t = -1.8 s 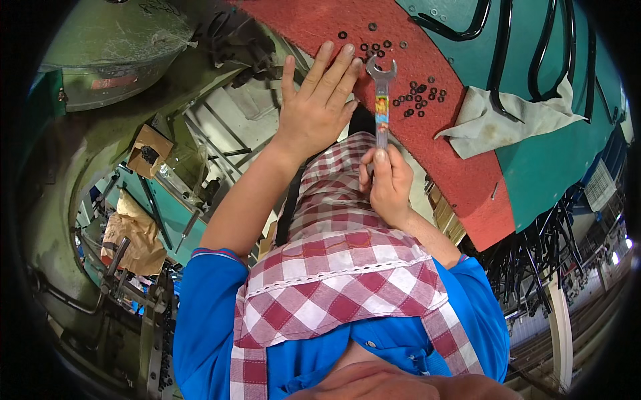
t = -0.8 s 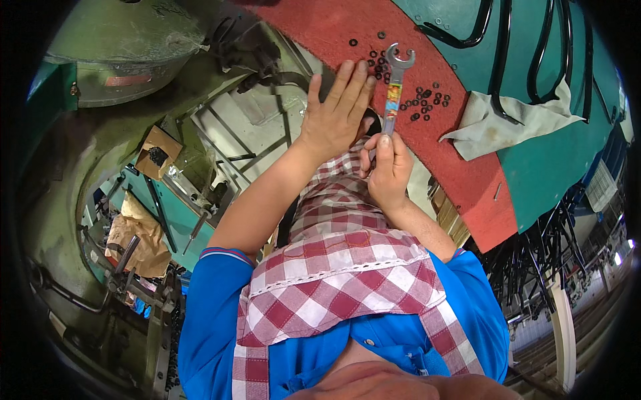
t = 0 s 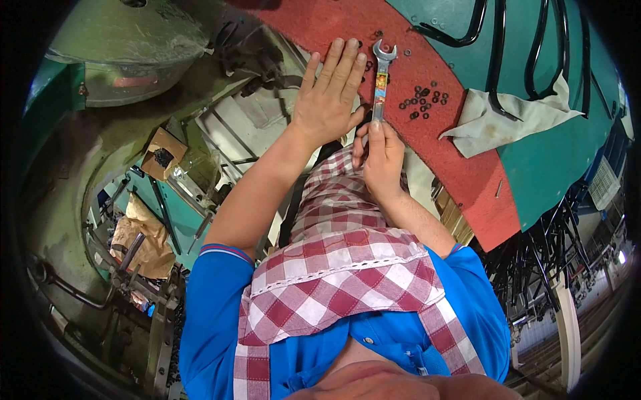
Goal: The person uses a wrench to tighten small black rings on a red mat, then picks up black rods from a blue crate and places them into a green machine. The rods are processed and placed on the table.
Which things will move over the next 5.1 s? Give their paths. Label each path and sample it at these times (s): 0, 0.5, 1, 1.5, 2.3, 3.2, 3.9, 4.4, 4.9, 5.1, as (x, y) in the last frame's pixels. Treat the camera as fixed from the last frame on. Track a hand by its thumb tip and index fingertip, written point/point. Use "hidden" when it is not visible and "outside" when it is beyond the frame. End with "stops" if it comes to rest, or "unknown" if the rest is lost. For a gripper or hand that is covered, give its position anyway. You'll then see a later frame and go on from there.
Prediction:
silver wrench with colorful sticker: (380, 97) (381, 92) (375, 87) (391, 102) (417, 111) (422, 109) stops
left hand: (361, 105)/(362, 56) (366, 104)/(366, 56) (360, 88)/(355, 49) (350, 93)/(359, 49) (367, 44)/(374, 35) (392, 67)/(395, 60) (372, 59)/(375, 53) (362, 77)/(364, 63) (380, 67)/(377, 61) (389, 69)/(389, 62)
right hand: (377, 125)/(361, 139) (376, 120)/(358, 131) (366, 114)/(351, 128) (385, 127)/(372, 139) (409, 137)/(391, 150) (412, 136)/(396, 150) stops

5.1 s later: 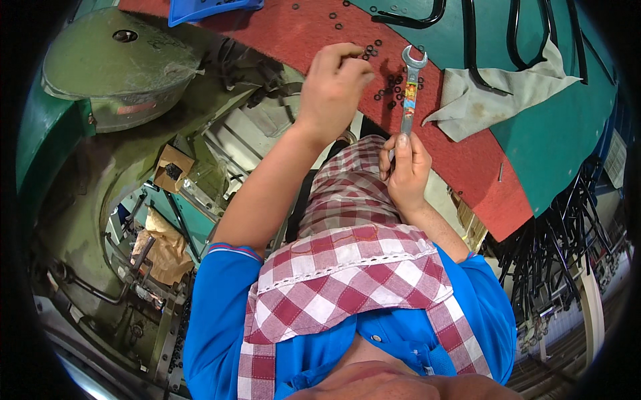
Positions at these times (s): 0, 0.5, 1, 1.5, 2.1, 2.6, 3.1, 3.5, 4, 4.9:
silver wrench with colorful sticker: (409, 106) (393, 109) (355, 104) (385, 94) (387, 96) (350, 87) (391, 86) (406, 90) (395, 90) (375, 76)
left hand: (365, 71)/(363, 63) (333, 74)/(332, 68) (299, 80)/(303, 63) (342, 68)/(342, 59) (326, 58)/(323, 47) (313, 68)/(316, 58) (337, 59)/(334, 51) (344, 54)/(342, 46) (323, 49)/(322, 37) (331, 49)/(329, 38)
right hand: (402, 136)/(389, 152) (389, 140)/(377, 154) (354, 135)/(348, 152) (380, 124)/(370, 139) (383, 125)/(373, 140) (354, 106)/(349, 126) (386, 115)/(375, 130) (399, 119)/(387, 135) (391, 120)/(379, 136) (370, 105)/(359, 121)

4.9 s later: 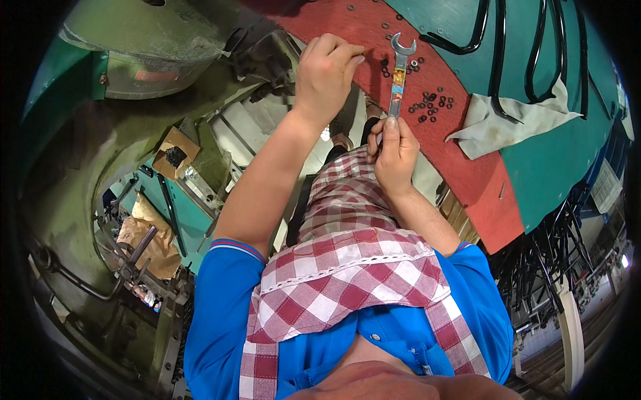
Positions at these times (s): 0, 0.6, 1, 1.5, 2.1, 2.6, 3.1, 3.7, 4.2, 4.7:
silver wrench with colorful sticker: (397, 93) (419, 99) (427, 103) (421, 110) (373, 94) (402, 112) (429, 115) (434, 111) (438, 109) (449, 111)
left hand: (358, 60)/(359, 49) (358, 53)/(355, 44) (351, 49)/(349, 45) (342, 54)/(349, 46) (348, 73)/(355, 61) (359, 60)/(358, 56) (358, 53)/(362, 37) (371, 38)/(369, 29) (385, 18)/(383, 12) (379, 33)/(378, 26)
right hand: (389, 120)/(376, 134) (409, 125)/(391, 139) (418, 129)/(400, 141) (413, 138)/(399, 153) (372, 124)/(358, 143) (388, 141)/(373, 151) (412, 145)/(395, 152) (417, 141)/(399, 150) (423, 137)/(406, 147) (433, 140)/(415, 147)

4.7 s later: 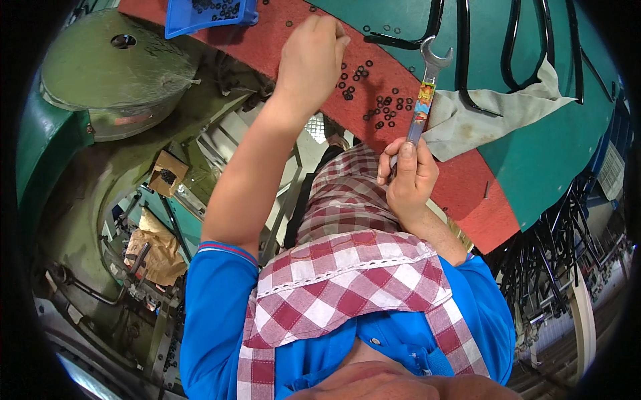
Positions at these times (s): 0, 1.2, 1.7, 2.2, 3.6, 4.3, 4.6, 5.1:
silver wrench with colorful sticker: (421, 111) (436, 128) (435, 126) (388, 122) (375, 98) (404, 102) (414, 100) (412, 102)
left hand: (343, 39)/(340, 32) (334, 58)/(284, 20) (304, 18)/(301, 5) (294, 53)/(288, 51) (316, 60)/(315, 56) (378, 117)/(347, 62) (310, 50)/(308, 17) (230, 12)/(226, 5)
right hand: (405, 144)/(388, 152) (420, 157)/(403, 164) (418, 156)/(402, 163) (380, 156)/(370, 167) (368, 130)/(355, 144) (393, 134)/(377, 145) (400, 135)/(383, 145) (399, 135)/(382, 145)

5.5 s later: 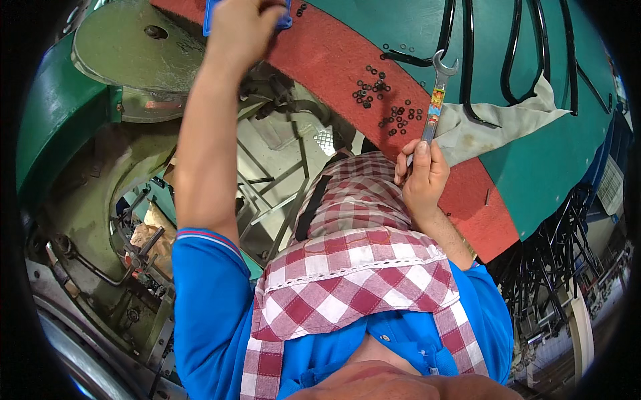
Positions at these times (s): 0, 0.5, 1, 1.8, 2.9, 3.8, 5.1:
silver wrench with colorful sticker: (434, 113) (378, 132) (403, 124) (363, 104) (366, 108) (413, 115) (399, 116)
left hand: (283, 14)/(280, 7) (340, 103)/(338, 72) (353, 108)/(333, 59) (341, 101)/(333, 64) (333, 83)/(344, 67) (360, 85)/(366, 73) (356, 107)/(346, 68)
right hand: (421, 143)/(406, 153) (381, 159)/(374, 173) (397, 153)/(386, 167) (363, 129)/(353, 147) (367, 127)/(354, 144) (405, 144)/(389, 156) (392, 146)/(381, 159)

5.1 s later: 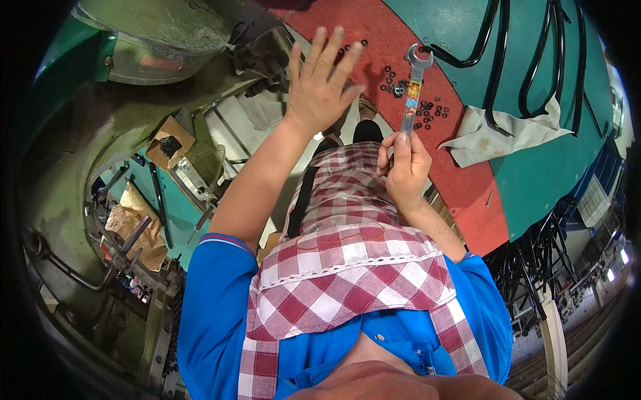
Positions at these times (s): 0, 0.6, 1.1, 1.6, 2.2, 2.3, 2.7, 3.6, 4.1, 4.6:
silver wrench with colorful sticker: (411, 106) (367, 84) (357, 82) (401, 88) (411, 120) (372, 116) (391, 93) (457, 110) (467, 115) (503, 114)
left hand: (366, 90)/(362, 48) (349, 85)/(340, 39) (330, 78)/(325, 34) (341, 78)/(351, 39) (332, 80)/(349, 48) (327, 81)/(343, 48) (347, 81)/(358, 47) (371, 55)/(375, 49) (401, 124)/(394, 63) (422, 130)/(426, 73)
right hand: (401, 135)/(386, 147) (369, 112)/(354, 124) (361, 113)/(347, 128) (394, 118)/(371, 129) (395, 147)/(377, 154) (375, 134)/(361, 145) (390, 118)/(372, 132) (450, 134)/(426, 141) (459, 140)/(435, 145) (493, 136)/(473, 142)

